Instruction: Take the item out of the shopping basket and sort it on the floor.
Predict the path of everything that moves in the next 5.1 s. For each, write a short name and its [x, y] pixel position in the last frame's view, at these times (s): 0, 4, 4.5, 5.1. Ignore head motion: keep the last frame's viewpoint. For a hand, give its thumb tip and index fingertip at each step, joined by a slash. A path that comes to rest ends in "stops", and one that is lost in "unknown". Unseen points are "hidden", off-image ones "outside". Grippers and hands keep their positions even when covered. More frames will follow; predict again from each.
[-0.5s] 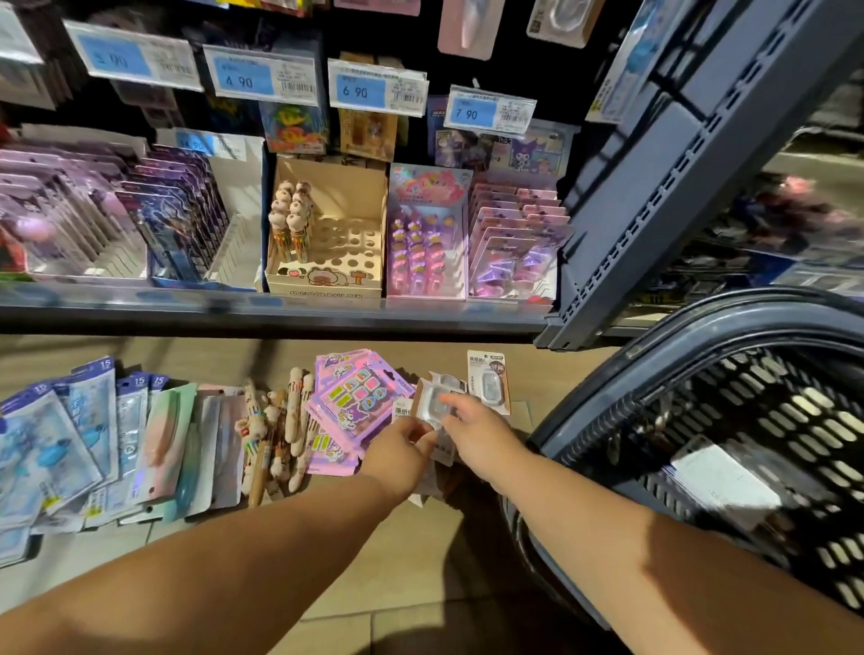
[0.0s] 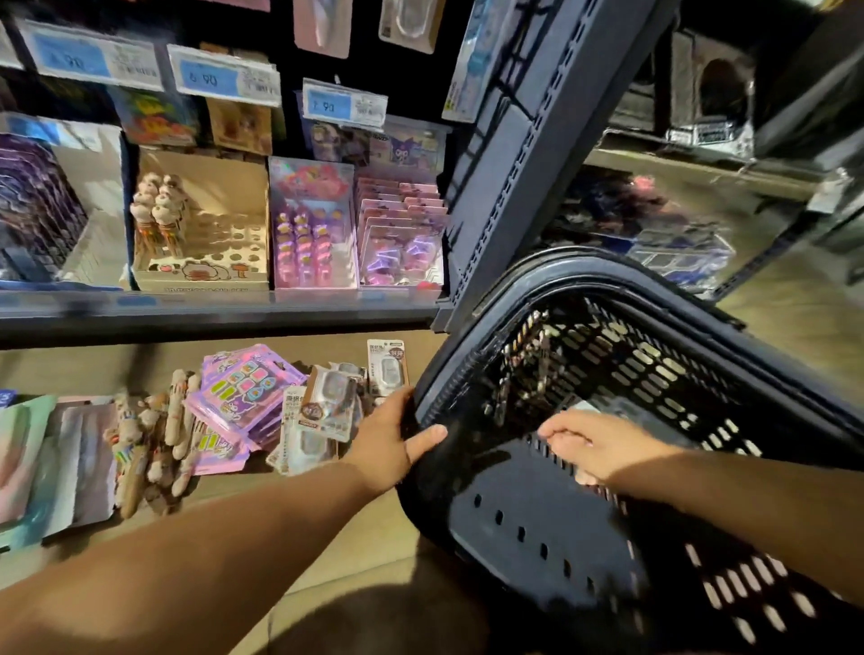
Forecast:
black shopping basket: [621, 466] hidden hidden [573, 417]
bunch of blue-topped ruler packs: [586, 412] hidden hidden [586, 471]

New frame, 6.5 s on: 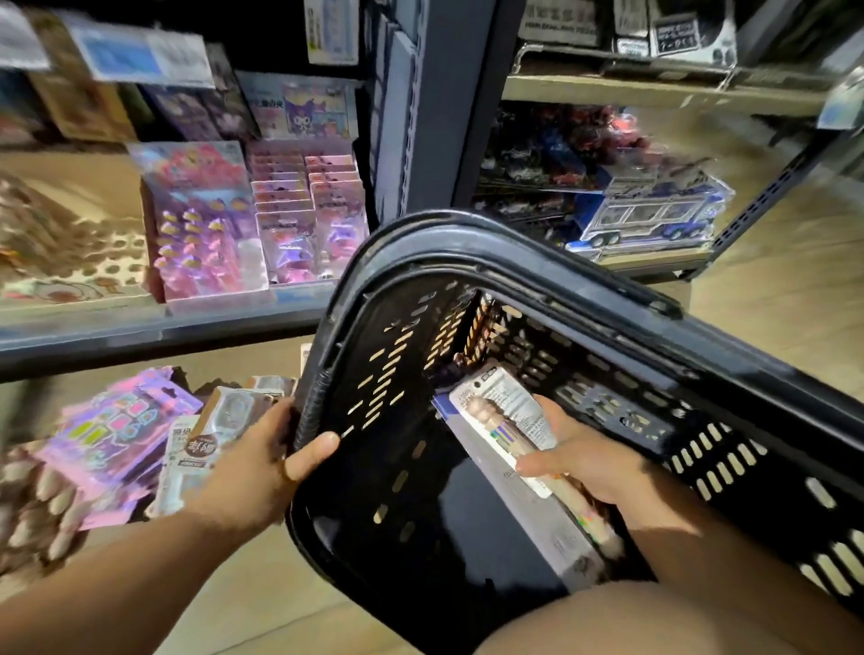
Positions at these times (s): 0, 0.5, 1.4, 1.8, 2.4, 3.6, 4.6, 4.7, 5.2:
black shopping basket: [547, 452] [432, 393] stops
correction tape pack: [508, 416] [487, 414] outside outside outside outside outside [25, 465] [12, 473]
bunch of blue-topped ruler packs: [524, 493] [500, 546] outside outside outside outside outside outside outside
pair of beige multicolor pens: [540, 473] [554, 503] outside outside outside [21, 463] hidden hidden hidden
left hand: [346, 438]/[325, 403] [416, 456]/[417, 466] outside outside outside outside outside outside outside
right hand: [515, 480]/[500, 410] [525, 546]/[452, 406] outside outside outside outside/[31, 433] outside outside outside

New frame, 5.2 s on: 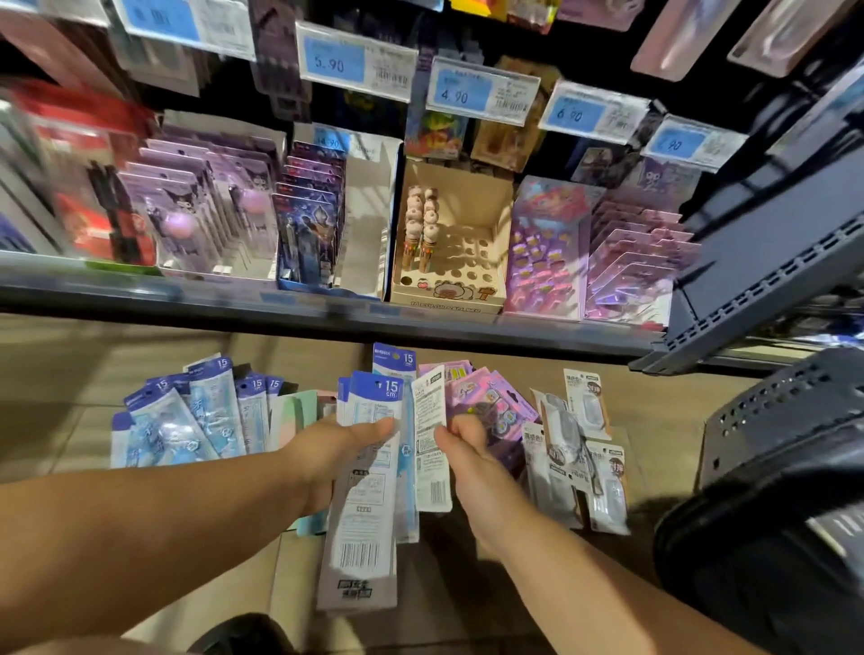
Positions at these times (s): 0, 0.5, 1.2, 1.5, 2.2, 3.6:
correction tape pack: [431, 439] [443, 445] [574, 466] [566, 460] [561, 452] [561, 452]
bunch of blue-topped ruler packs: [367, 486] [378, 484] [371, 483] [373, 480] [381, 458] [171, 452]
left hand: [399, 427]/[395, 430] [406, 422]/[412, 422] [403, 430]/[396, 438] [405, 424]/[399, 437] [383, 396]/[400, 408] [181, 473]/[167, 460]
right hand: [427, 424]/[430, 431] [403, 448]/[456, 402] [581, 465]/[605, 441] [571, 459]/[577, 433] [399, 440]/[395, 427] [251, 469]/[260, 454]

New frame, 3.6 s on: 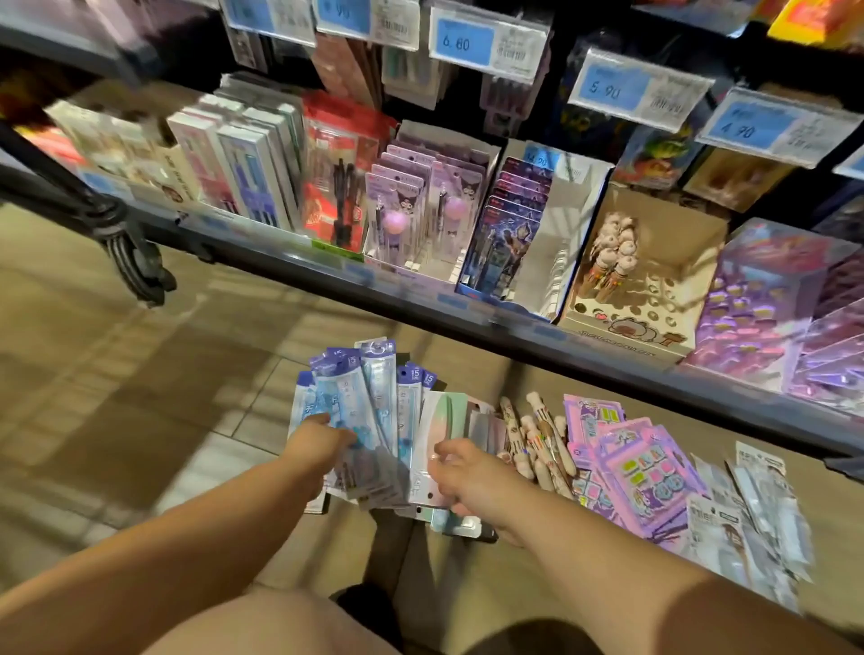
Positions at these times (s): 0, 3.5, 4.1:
left hand: [355, 440]/[347, 425] outside outside
right hand: [424, 459]/[427, 445] outside outside

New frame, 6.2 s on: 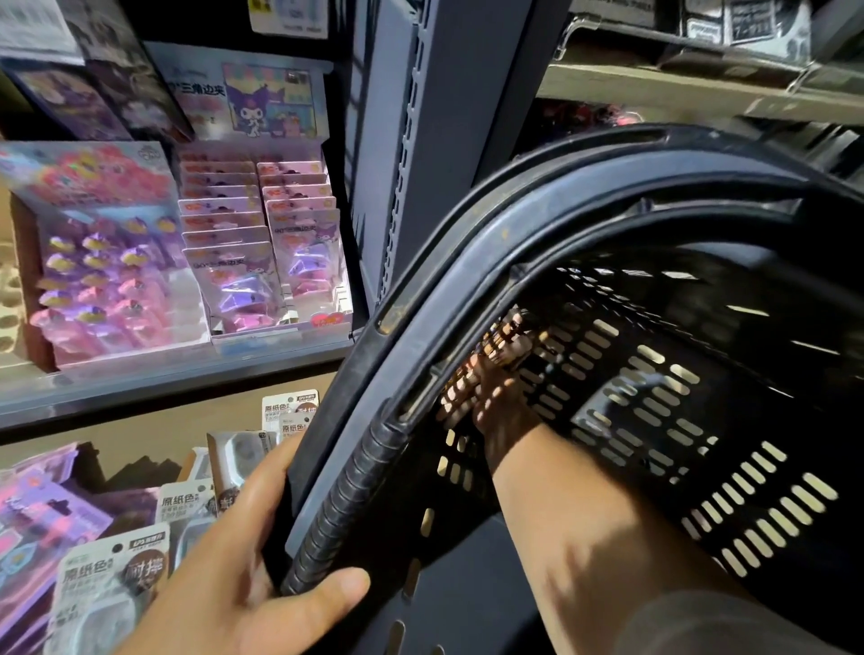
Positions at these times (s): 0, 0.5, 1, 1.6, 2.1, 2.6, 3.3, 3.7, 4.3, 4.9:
black shopping basket: [594, 405] [602, 400] [798, 466] outside outside outside outside [696, 400] stops
bunch of bear-topped multicolor pens: [486, 371] [483, 372] [507, 373] [830, 313] outside outside outside outside outside outside
left hand: outside/[354, 435] [402, 607]/[359, 459] [495, 431]/[445, 335] outside/[758, 119] outside outside/[812, 147] outside/[819, 215] outside outside outside
right hand: [466, 342]/[461, 364] [467, 353]/[456, 370] [491, 342]/[479, 349] [758, 268]/[758, 280] outside outside outside outside outside outside

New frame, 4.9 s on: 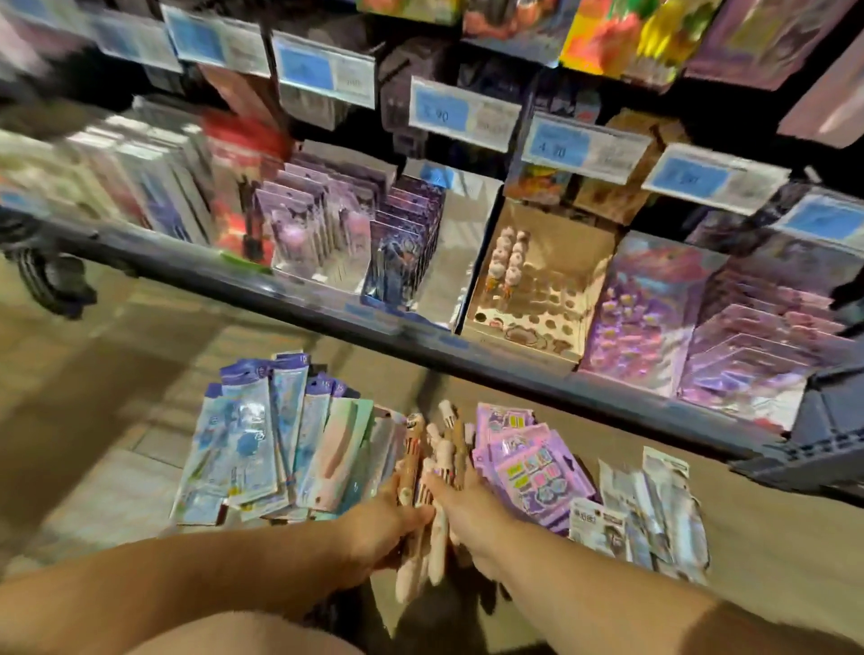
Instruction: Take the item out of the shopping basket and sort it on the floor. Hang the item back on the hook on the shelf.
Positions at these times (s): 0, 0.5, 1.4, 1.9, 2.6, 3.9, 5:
correction tape pack: [648, 506] [648, 506] [648, 506] [648, 506] [648, 506] [657, 565] [611, 468]
correction tape pack: [598, 531] [598, 531] [598, 531] [598, 531] [598, 531] [590, 577] [571, 443]
bunch of bear-topped multicolor pens: [424, 513] [416, 462] [417, 477] [429, 460] stops
left hand: [430, 512]/[425, 479] [421, 473]/[408, 438] [406, 467]/[391, 451] [435, 417]/[410, 403] [611, 539]/[584, 537] [615, 601]/[601, 573] [630, 491]/[620, 469]
right hand: [422, 468]/[448, 468] [427, 476]/[449, 435] [438, 493]/[444, 449] [535, 451]/[525, 443] [773, 523]/[763, 515] [662, 591]/[652, 576] [671, 484]/[658, 488]

